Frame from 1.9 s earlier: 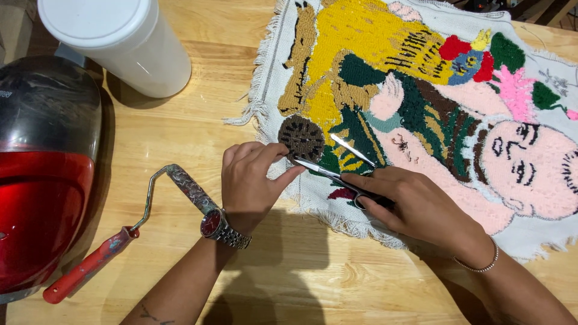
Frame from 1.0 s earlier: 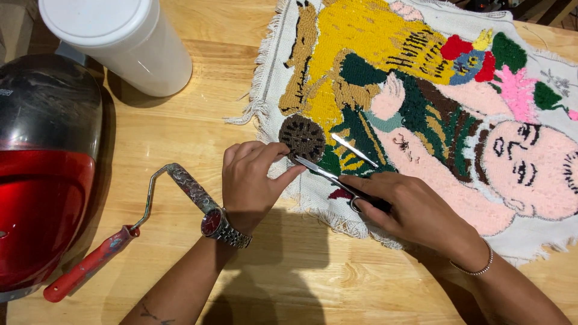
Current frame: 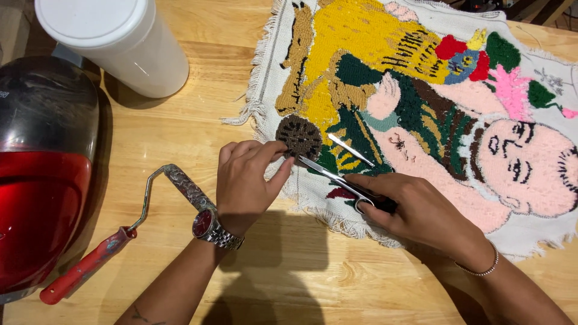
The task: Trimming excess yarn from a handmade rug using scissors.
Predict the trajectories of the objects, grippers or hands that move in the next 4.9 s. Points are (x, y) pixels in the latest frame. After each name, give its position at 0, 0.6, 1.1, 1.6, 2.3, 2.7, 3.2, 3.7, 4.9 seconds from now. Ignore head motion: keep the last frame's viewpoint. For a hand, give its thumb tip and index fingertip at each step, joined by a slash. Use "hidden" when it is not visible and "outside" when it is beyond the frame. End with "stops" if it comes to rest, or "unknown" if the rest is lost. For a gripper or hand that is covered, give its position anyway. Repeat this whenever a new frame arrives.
silver scissors: (338, 179) (355, 181) (370, 186) (403, 175) (457, 152) (451, 158) (368, 170) (354, 178) (374, 152)
colorful tufted rug: (410, 119) (410, 119) (410, 119) (410, 119) (410, 119) (410, 119) (410, 119) (410, 119) (413, 135)
left hand: (294, 163)/(284, 151) (297, 161)/(299, 154) (305, 164)/(306, 156) (312, 142)/(308, 141) (400, 141)/(393, 141) (387, 132)/(370, 125) (296, 165)/(288, 152) (290, 169)/(278, 162) (279, 181)/(258, 169)
right hand: (363, 208)/(348, 177) (378, 211)/(364, 176) (400, 209)/(385, 186) (426, 204)/(412, 180) (461, 192)/(448, 170) (451, 188)/(445, 165) (379, 199)/(375, 174) (379, 201)/(369, 176) (391, 180)/(387, 155)

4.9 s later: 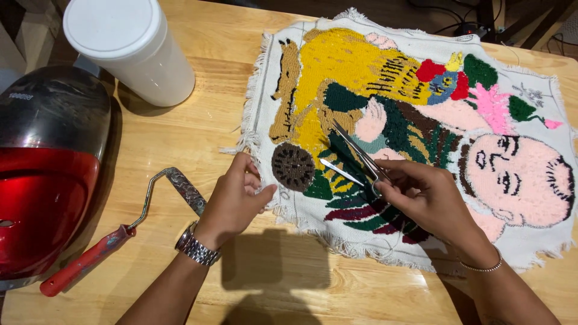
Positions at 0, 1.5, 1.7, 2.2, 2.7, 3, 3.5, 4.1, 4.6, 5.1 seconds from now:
silver scissors: (364, 161) (320, 191) stops
metal tweezers: (341, 172) (339, 180) (338, 175) (334, 165) (306, 135) (303, 139) (304, 135) (306, 136) (306, 131) (296, 139)
colorful tufted rug: (401, 146) (393, 146) (389, 142) stops
left hand: (276, 187)/(257, 176) (280, 148)/(275, 148) (279, 146)/(274, 145) (281, 163)/(270, 130) (285, 165)/(277, 134) (286, 165)/(278, 135) (287, 165)/(280, 136) (286, 164)/(280, 135) (286, 165)/(279, 133) (287, 168)/(264, 124)
right hand: (381, 188)/(377, 164) (353, 197)/(354, 181) (354, 193)/(347, 174) (355, 182)/(344, 160) (304, 145)/(302, 135) (301, 149)/(298, 140) (300, 145)/(300, 138) (302, 147)/(301, 139) (302, 141)/(302, 134) (295, 149)/(293, 141)

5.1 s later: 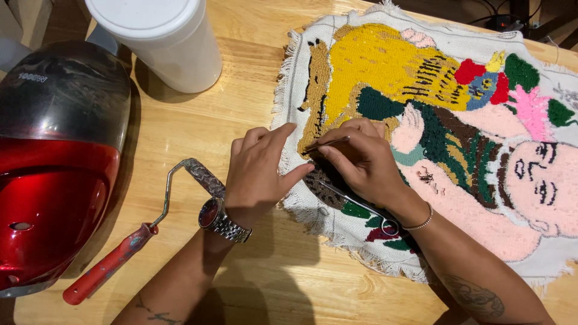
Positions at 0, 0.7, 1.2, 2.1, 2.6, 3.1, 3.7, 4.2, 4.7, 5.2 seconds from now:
metal tweezers: (327, 144) (356, 138) (322, 136) (339, 181) (339, 181) (365, 146) (364, 111) (396, 114) (447, 117) (437, 116)
left hand: (312, 172)/(289, 124) (302, 155)/(281, 115) (300, 160)/(283, 119) (311, 177)/(300, 127) (314, 183)/(301, 133) (316, 188)/(309, 134) (318, 188)/(311, 132) (325, 182)/(312, 126) (340, 175)/(325, 118) (365, 155)/(348, 112)
right hand: (323, 153)/(322, 145) (359, 160)/(353, 139) (311, 144)/(318, 129) (423, 165)/(420, 164) (355, 188)/(359, 174) (359, 164)/(353, 157) (364, 113)/(360, 108) (395, 116)/(386, 111) (440, 125)/(437, 115) (427, 123)/(423, 114)

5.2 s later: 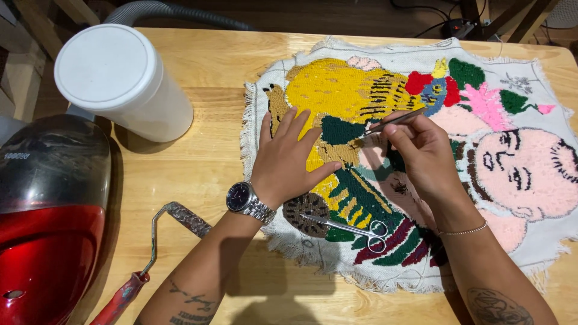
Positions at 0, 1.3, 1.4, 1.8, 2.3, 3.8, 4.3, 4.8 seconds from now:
metal tweezers: (394, 122) (346, 105) (345, 107) (341, 110) (343, 106) (428, 117) (429, 129) (423, 126)
left hand: (339, 168)/(317, 130) (318, 122)/(313, 121) (314, 116)/(309, 117) (312, 118)/(307, 118) (315, 121)/(310, 120) (344, 136)/(340, 137) (381, 171)/(374, 165) (347, 189)/(326, 135)
right hand: (390, 128)/(385, 121) (340, 116)/(342, 107) (338, 119)/(340, 110) (335, 121)/(335, 114) (337, 117)/(338, 110) (417, 127)/(419, 117) (416, 139)/(416, 130) (408, 137)/(406, 127)

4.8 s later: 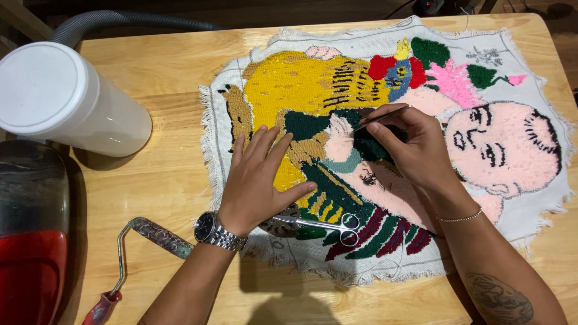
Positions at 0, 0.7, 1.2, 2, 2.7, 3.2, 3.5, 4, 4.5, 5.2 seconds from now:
metal tweezers: (381, 117) (339, 142) (342, 141) (345, 138) (339, 145) (348, 137) (346, 140) (340, 141) (341, 140) (352, 137)
left hand: (315, 189)/(289, 135) (314, 188)/(307, 150) (320, 184)/(314, 155) (319, 180)/(311, 150) (319, 181)/(310, 150) (319, 181)/(311, 148) (319, 182)/(311, 149) (319, 181)/(310, 150) (319, 181)/(311, 149) (316, 174)/(312, 164)
right hand: (372, 129)/(369, 119) (334, 155)/(331, 149) (340, 150)/(337, 144) (339, 150)/(336, 145) (334, 158)/(334, 150) (342, 147)/(340, 143) (343, 149)/(340, 144) (334, 156)/(337, 151) (335, 150)/(334, 148) (344, 147)/(343, 142)

